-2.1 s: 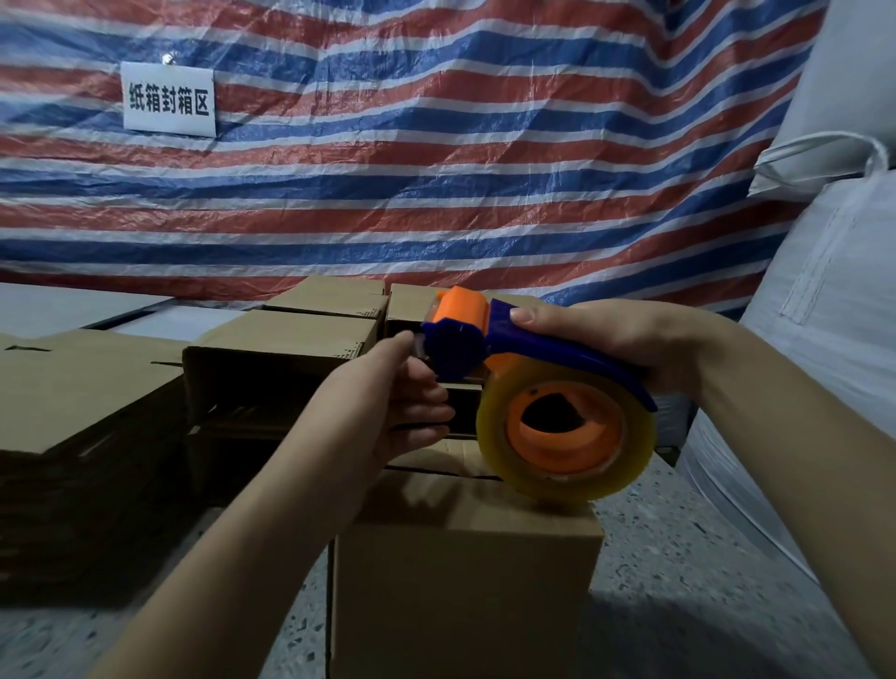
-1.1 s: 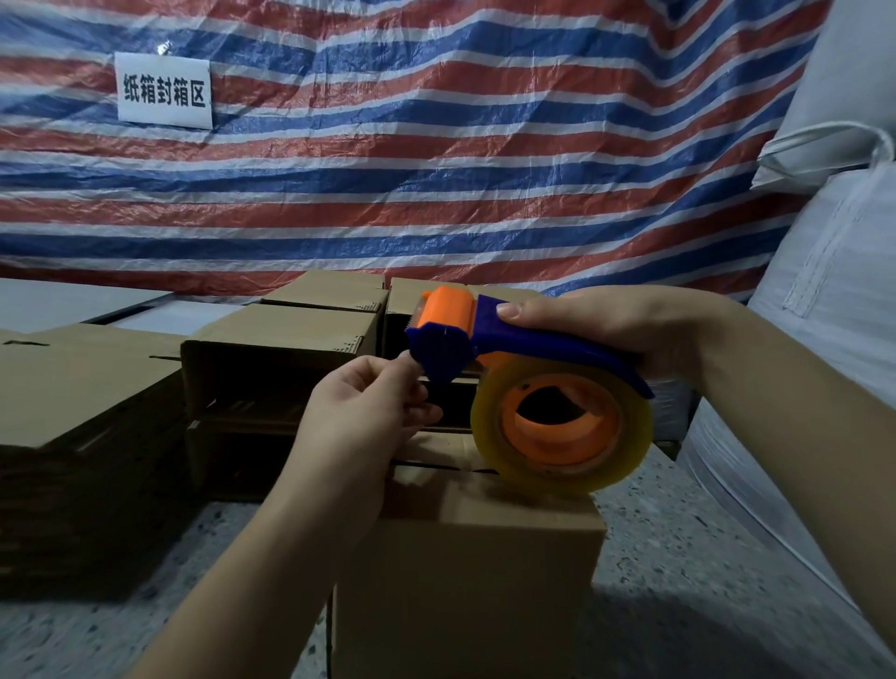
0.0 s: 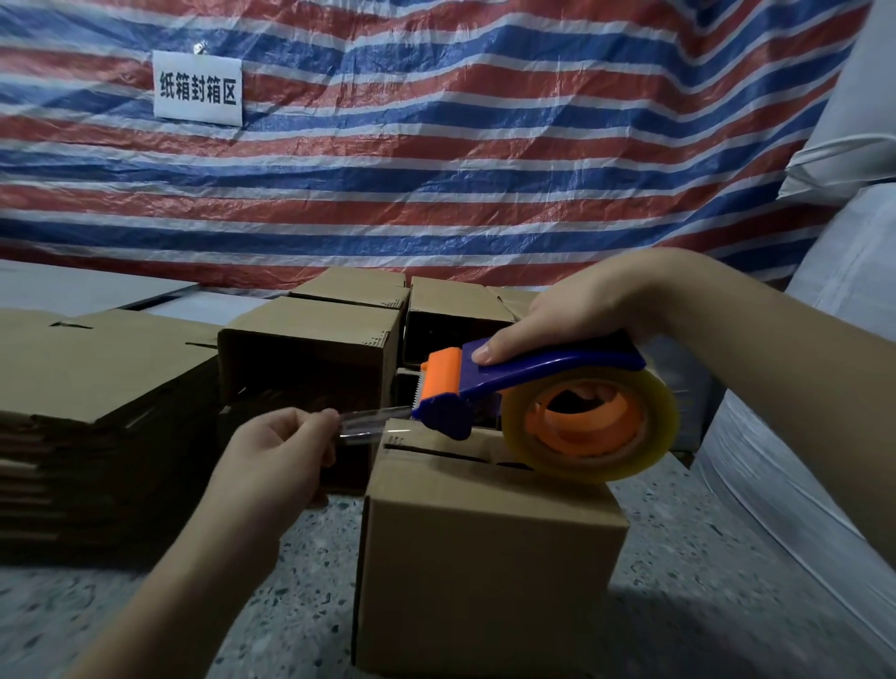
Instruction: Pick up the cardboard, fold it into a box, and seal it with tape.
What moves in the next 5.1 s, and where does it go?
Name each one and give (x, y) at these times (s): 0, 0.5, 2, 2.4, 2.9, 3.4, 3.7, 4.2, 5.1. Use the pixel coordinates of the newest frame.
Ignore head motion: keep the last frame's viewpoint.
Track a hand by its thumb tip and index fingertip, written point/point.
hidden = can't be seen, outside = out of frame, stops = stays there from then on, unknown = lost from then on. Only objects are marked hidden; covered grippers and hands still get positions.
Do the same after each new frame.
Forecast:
blue and orange tape dispenser: (560, 403) (527, 407) (601, 392) (657, 438) (679, 442) (760, 431) (764, 460) (769, 468) (745, 545)
left hand: (329, 405)/(337, 443) (354, 449)/(348, 489) (411, 426)/(384, 458) (394, 414)/(394, 456) (571, 544)/(512, 407) (556, 538)/(513, 415) (560, 533)/(512, 415) (638, 553)/(589, 425) (644, 545)/(618, 435)
right hand: (482, 355)/(519, 380) (469, 366)/(514, 384) (528, 373)/(583, 388) (567, 405)/(619, 424) (568, 408)/(613, 424) (640, 402)/(705, 435) (649, 429)/(702, 452) (655, 430)/(699, 459) (655, 546)/(711, 523)

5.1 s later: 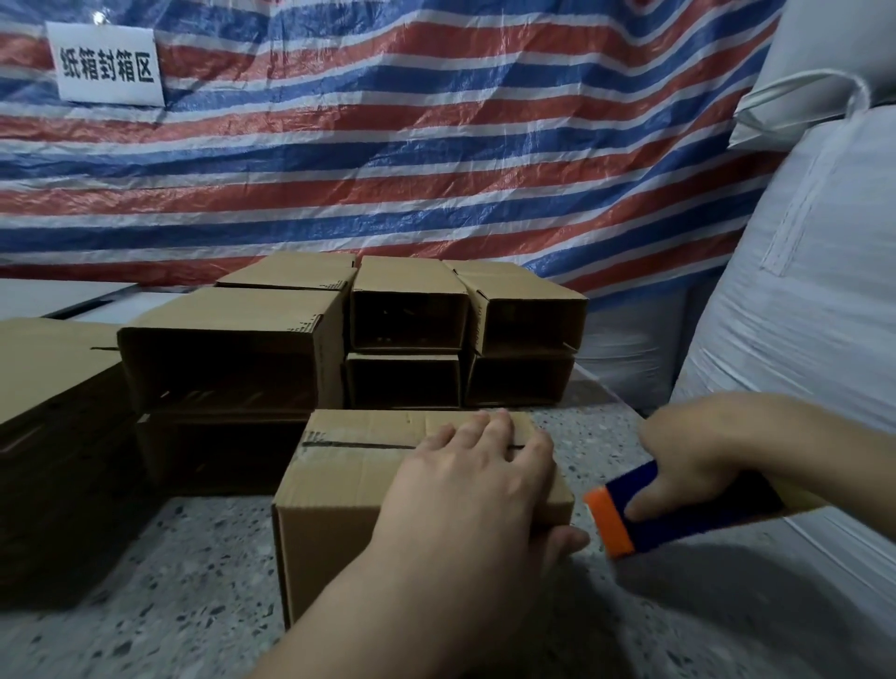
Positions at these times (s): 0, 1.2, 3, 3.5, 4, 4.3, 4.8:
blue and orange tape dispenser: (693, 511) (657, 526) stops
small brown cardboard box: (417, 529) (417, 528) hidden (407, 567) (440, 485) (437, 529) (436, 492)
right hand: (615, 512)/(671, 481) (606, 396)/(557, 469) unknown

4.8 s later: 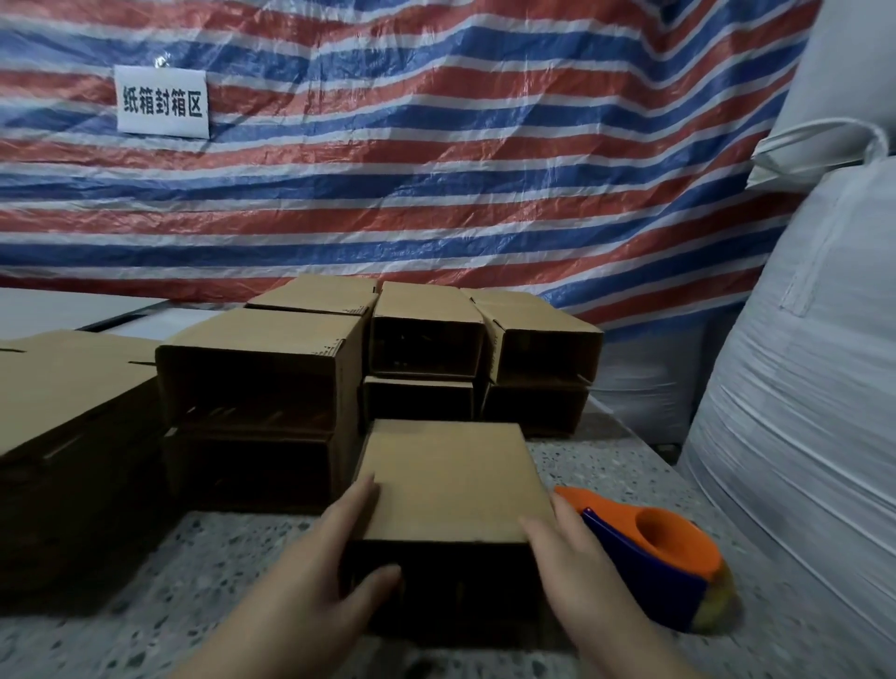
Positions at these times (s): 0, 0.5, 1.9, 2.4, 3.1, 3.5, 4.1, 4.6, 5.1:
small brown cardboard box: (448, 518) (429, 448) (413, 449) (411, 449) (421, 394) stops
small brown cardboard box: (56, 385) (56, 385) outside outside (186, 62) (487, 151) (450, 340) (428, 531) (428, 530)
left hand: (404, 555)/(381, 454) (353, 484)/(367, 424) (133, 430)/(88, 412) (106, 419)/(86, 413) (151, 88)/(120, 104) (364, 74)/(313, 89) (295, 177)/(302, 222) (306, 407)/(312, 427) (295, 392)/(302, 411)
right hand: (520, 508)/(505, 491) (485, 440)/(480, 429) (475, 400)/(470, 415) (463, 397)/(461, 413) (446, 307)/(439, 335) (648, 47)/(656, 38) (608, 231)/(576, 260) (566, 417)/(526, 442) (565, 401)/(529, 430)

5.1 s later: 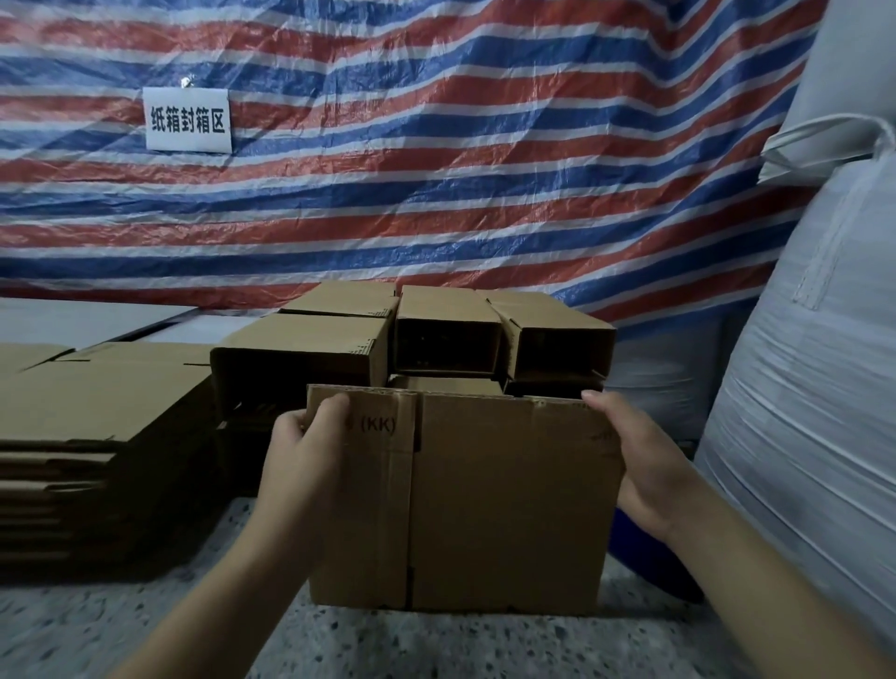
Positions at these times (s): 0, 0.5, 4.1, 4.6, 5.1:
small brown cardboard box: (462, 501) (463, 503) (470, 527) (470, 518) (472, 519)
left hand: (340, 386)/(343, 403) (384, 371)/(352, 389) (377, 421)/(404, 454) (360, 455)/(418, 421) (394, 449)/(383, 389)

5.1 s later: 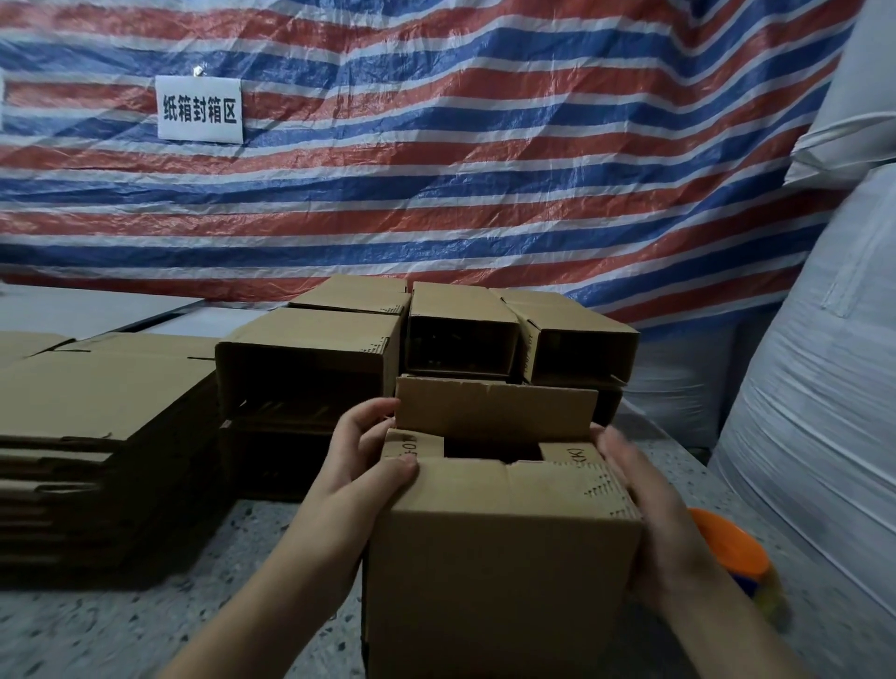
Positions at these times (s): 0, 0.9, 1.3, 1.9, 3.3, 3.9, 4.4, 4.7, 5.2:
blue and orange tape dispenser: (728, 557) (728, 557) (728, 557) (728, 557) (677, 532) (657, 322) (583, 377) (571, 379) (566, 380)
small brown cardboard box: (497, 539) (497, 554) (498, 550) (498, 551) (495, 558) (498, 553) (493, 557) (498, 542) (498, 542)
left hand: (414, 459)/(401, 393) (413, 464)/(420, 423) (414, 465)/(412, 453) (415, 464)/(411, 454) (565, 491)/(552, 419) (555, 492)/(549, 415) (509, 418)/(537, 418) (395, 295)/(445, 354) (427, 330)/(444, 351)
right hand: (599, 431)/(553, 424) (578, 460)/(568, 434) (583, 459)/(575, 468) (582, 458)/(574, 467) (617, 537)/(645, 544) (686, 239)/(632, 300) (564, 301)/(532, 349) (560, 299)/(528, 345) (528, 294)/(517, 344)

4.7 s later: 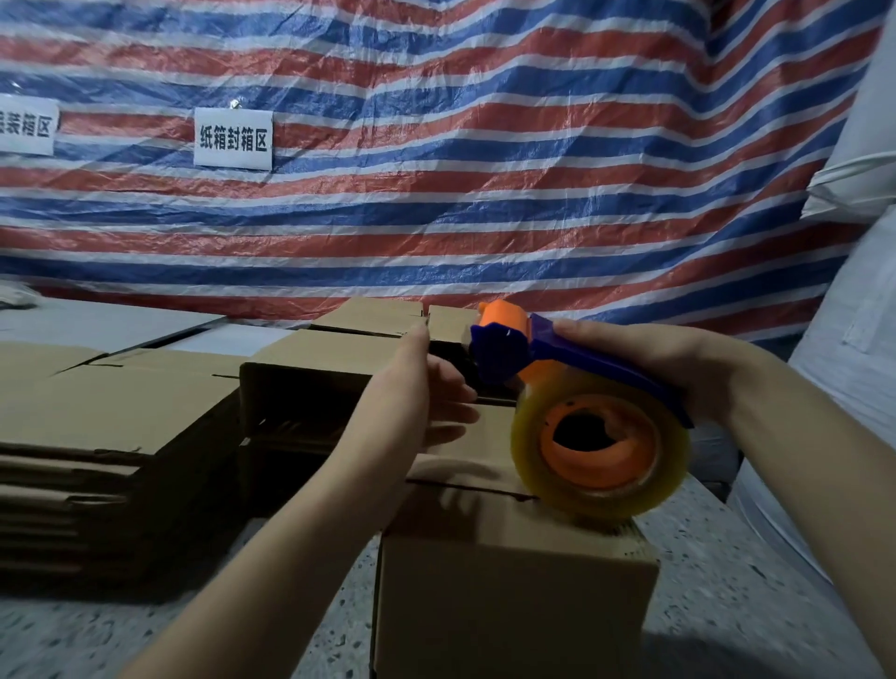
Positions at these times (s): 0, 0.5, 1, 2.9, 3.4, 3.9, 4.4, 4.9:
blue and orange tape dispenser: (585, 413) (580, 414) (577, 412) (592, 432) (569, 436) (561, 439) stops
left hand: (416, 324)/(462, 382) (445, 358)/(461, 380) (443, 332)/(466, 391) (388, 414)/(384, 456) (387, 448)/(374, 502) (402, 468)/(406, 525) (376, 434)/(392, 483) (427, 454)/(404, 495)
right hand: (576, 336)/(544, 376) (544, 329)/(532, 376) (538, 331)/(528, 377) (520, 363)/(537, 393) (477, 393)/(527, 415) (468, 401)/(521, 418) (466, 401)/(517, 419) (468, 407)/(525, 419)

